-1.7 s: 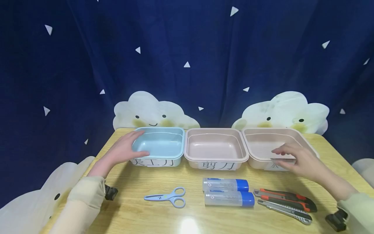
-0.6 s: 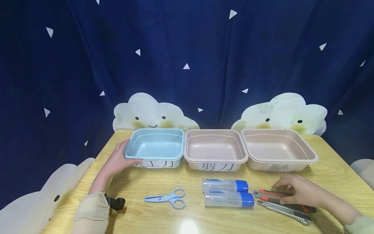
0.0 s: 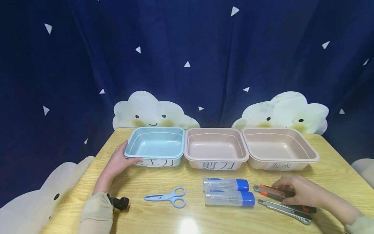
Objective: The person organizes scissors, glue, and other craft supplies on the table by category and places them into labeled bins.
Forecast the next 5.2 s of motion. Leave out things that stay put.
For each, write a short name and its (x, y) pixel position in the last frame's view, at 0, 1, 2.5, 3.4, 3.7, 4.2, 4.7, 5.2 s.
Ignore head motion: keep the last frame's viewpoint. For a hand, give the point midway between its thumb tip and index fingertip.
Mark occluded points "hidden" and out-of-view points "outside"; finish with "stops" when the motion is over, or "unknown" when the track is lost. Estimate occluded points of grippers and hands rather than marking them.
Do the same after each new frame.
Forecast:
red and black utility knife: (283, 196) (271, 176) (211, 147) (187, 143) (180, 144) (170, 142) (158, 141) (156, 145)
right hand: (278, 195) (275, 179) (216, 147) (192, 145) (185, 143) (173, 142) (163, 141) (160, 146)

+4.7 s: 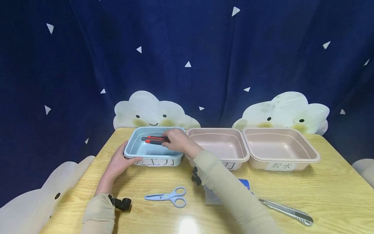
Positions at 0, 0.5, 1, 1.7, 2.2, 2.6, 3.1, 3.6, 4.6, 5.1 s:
red and black utility knife: (158, 140) (157, 144) (157, 150) (160, 152) stops
right hand: (163, 140) (161, 145) (162, 150) (164, 149) (165, 144) (170, 144) (194, 147) (221, 155) (256, 185) (269, 207)

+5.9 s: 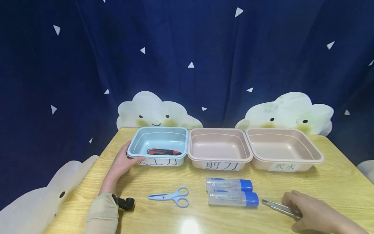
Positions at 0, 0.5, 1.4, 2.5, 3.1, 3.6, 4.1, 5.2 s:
silver and black utility knife: (289, 211) (287, 212) (277, 191) (243, 165) (222, 157) (210, 151) (197, 148) (172, 142)
right hand: (290, 219) (290, 216) (279, 194) (245, 166) (225, 158) (216, 151) (202, 148) (176, 143)

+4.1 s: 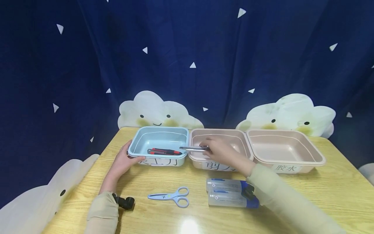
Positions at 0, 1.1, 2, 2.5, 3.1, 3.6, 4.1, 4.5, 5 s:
silver and black utility knife: (198, 149) (173, 142) (160, 141) (163, 144) (165, 147) (165, 148) (166, 147) stops
right hand: (203, 149) (177, 143) (164, 142) (166, 146) (169, 149) stops

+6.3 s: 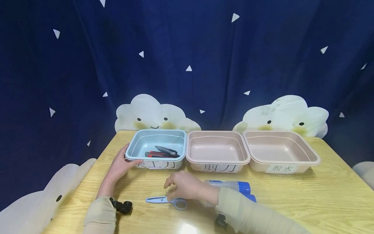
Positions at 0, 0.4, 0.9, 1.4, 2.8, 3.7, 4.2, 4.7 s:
light blue scissors: (169, 200) (169, 199) (169, 199) (168, 202) (187, 167) (205, 148) (211, 145) (217, 147)
right hand: (167, 194) (168, 202) (170, 202) (172, 201) (190, 167) (207, 148) (214, 144) (219, 146)

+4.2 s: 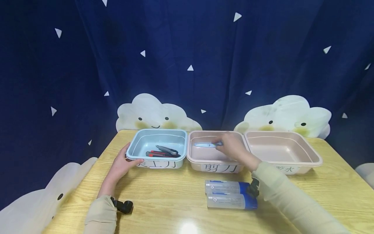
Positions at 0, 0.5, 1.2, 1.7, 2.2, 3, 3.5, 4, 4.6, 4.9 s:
light blue scissors: (212, 145) (218, 148) (219, 151) (220, 156) stops
right hand: (215, 144) (220, 146) (222, 151) (223, 156) (222, 152) (227, 154) (232, 165) (230, 185) (228, 205) (228, 203)

